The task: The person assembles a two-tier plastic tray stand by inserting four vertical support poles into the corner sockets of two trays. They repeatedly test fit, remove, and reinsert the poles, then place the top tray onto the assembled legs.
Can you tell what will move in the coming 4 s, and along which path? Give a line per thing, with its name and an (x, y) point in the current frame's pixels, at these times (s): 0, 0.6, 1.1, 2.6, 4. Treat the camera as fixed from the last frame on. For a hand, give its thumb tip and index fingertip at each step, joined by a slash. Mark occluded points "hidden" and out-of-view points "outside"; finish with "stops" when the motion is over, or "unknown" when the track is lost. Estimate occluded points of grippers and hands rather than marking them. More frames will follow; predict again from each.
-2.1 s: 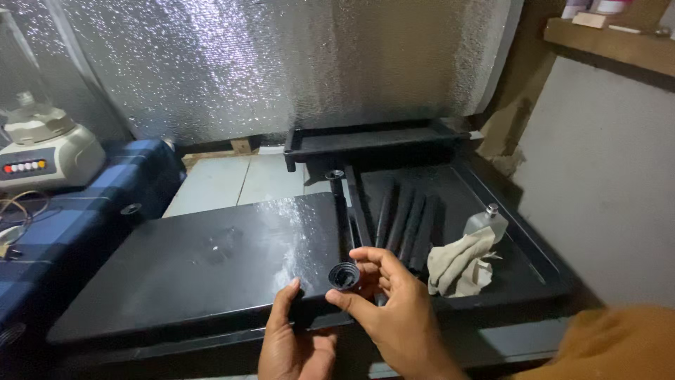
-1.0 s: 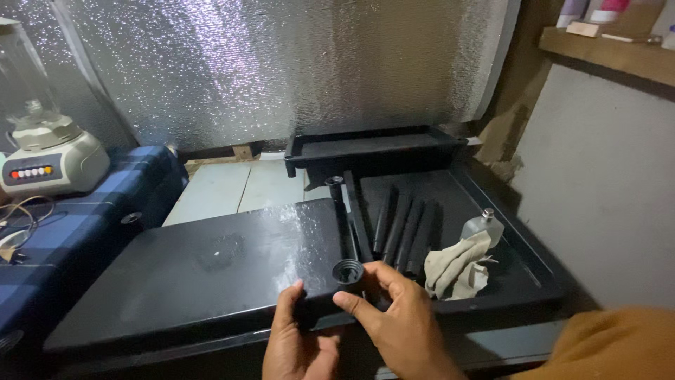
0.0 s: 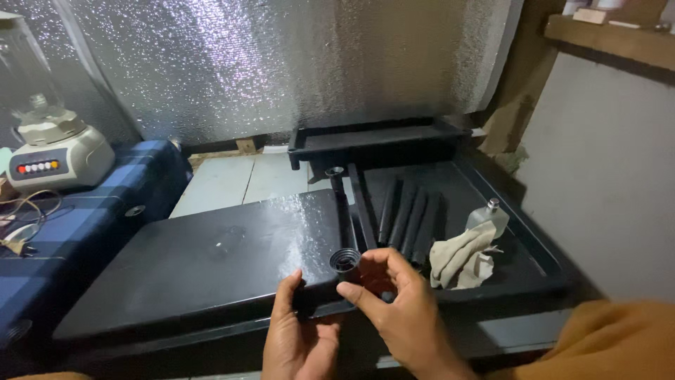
black plastic tray: (216, 266) (216, 264) (216, 266) (214, 268) (286, 249)
short black plastic foot: (346, 265) (347, 268) (391, 242) (408, 284) hidden
short black plastic foot: (336, 179) (336, 179) (336, 179) (336, 179) (422, 199)
left hand: (292, 274)/(303, 274) (293, 272)/(304, 271) (295, 274)/(305, 280) (292, 282)/(305, 280) (246, 292)/(253, 285)
right hand: (340, 286)/(354, 264) (330, 291)/(350, 251) (389, 240)/(395, 237) (434, 263)/(433, 268) (417, 226)/(440, 223)

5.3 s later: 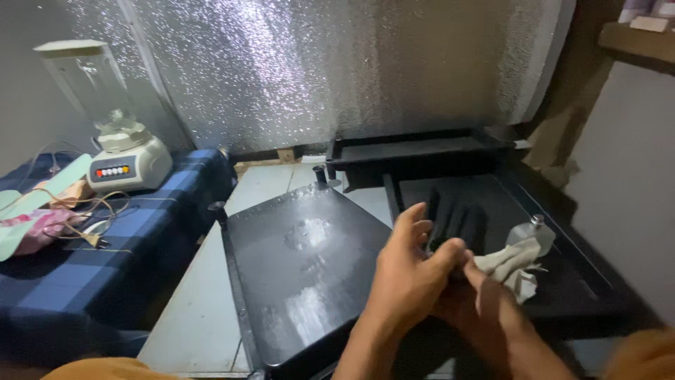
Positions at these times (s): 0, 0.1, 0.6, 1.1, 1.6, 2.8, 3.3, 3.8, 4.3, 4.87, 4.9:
black plastic tray: (311, 269) (306, 270) (308, 271) (306, 273) (300, 283) (297, 290) (297, 291) (287, 300) (289, 295) (280, 293) (280, 293)
short black plastic foot: (440, 246) (438, 248) (437, 255) (436, 255) (432, 255) (447, 255) (448, 262) (445, 254) (442, 254) (425, 246) (425, 247)
left hand: (456, 241)/(417, 203) (464, 253)/(430, 210) (457, 262)/(436, 224) (452, 264)/(440, 241) (447, 264)/(439, 248) (459, 252)/(439, 248) (463, 256)/(443, 256) (452, 248)/(436, 255) (466, 262)/(444, 233) (440, 239)/(424, 232) (433, 236)/(421, 231)
right hand: (465, 255)/(434, 261) (460, 262)/(435, 268) (461, 270)/(439, 276) (462, 278)/(439, 275) (460, 274)/(439, 277) (484, 254)/(448, 251) (466, 268)/(438, 262) (461, 267)/(431, 265) (467, 249)/(438, 251) (455, 252)/(423, 255) (452, 251)/(423, 254)

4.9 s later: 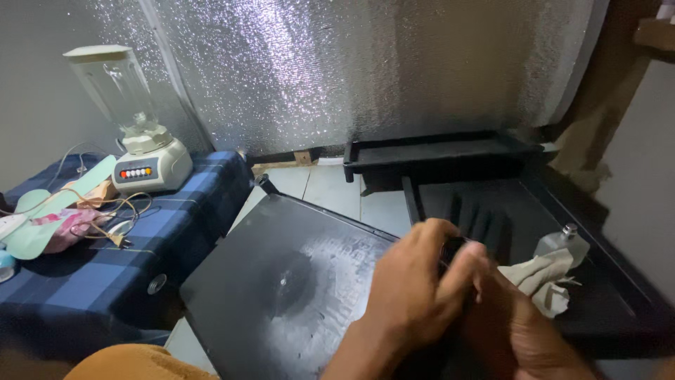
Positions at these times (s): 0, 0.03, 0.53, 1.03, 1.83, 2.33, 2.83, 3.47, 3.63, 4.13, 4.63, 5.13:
short black plastic foot: (451, 251) (451, 251) (448, 254) (457, 266) (468, 268) (475, 281) (475, 276) (483, 284) (482, 281) (479, 280) (479, 280) (473, 279)
left hand: (470, 245)/(451, 236) (462, 241)/(448, 235) (421, 238)/(407, 244) (425, 232)/(402, 256) (432, 240)/(408, 262) (430, 241)/(412, 261) (427, 245)/(408, 264) (431, 257)/(411, 271) (436, 250)/(411, 268) (438, 252)/(411, 268) (439, 254)/(411, 270) (427, 249)/(407, 269)
right hand: (484, 257)/(447, 259) (480, 257)/(447, 259) (467, 251)/(445, 241) (419, 245)/(436, 258) (426, 235)/(441, 286) (442, 242)/(440, 280) (438, 246)/(446, 291) (448, 251)/(452, 286) (446, 248)/(453, 292) (439, 252)/(442, 290) (438, 258)/(451, 299) (448, 282)/(459, 293)

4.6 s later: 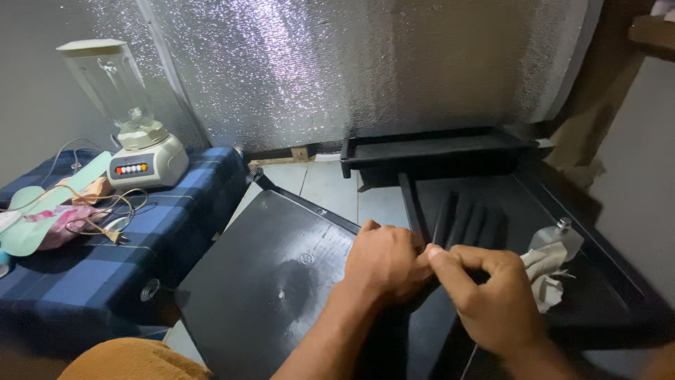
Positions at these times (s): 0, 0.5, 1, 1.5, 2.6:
short black plastic foot: (476, 275) (470, 274) (465, 281) (485, 229) hidden
left hand: (437, 250)/(408, 266) (425, 245)/(405, 266) (424, 248)/(404, 265) stops
right hand: (435, 254)/(449, 294) (445, 278)/(456, 288) (450, 305)/(445, 276) (464, 222)/(464, 209) (457, 270)/(464, 266)

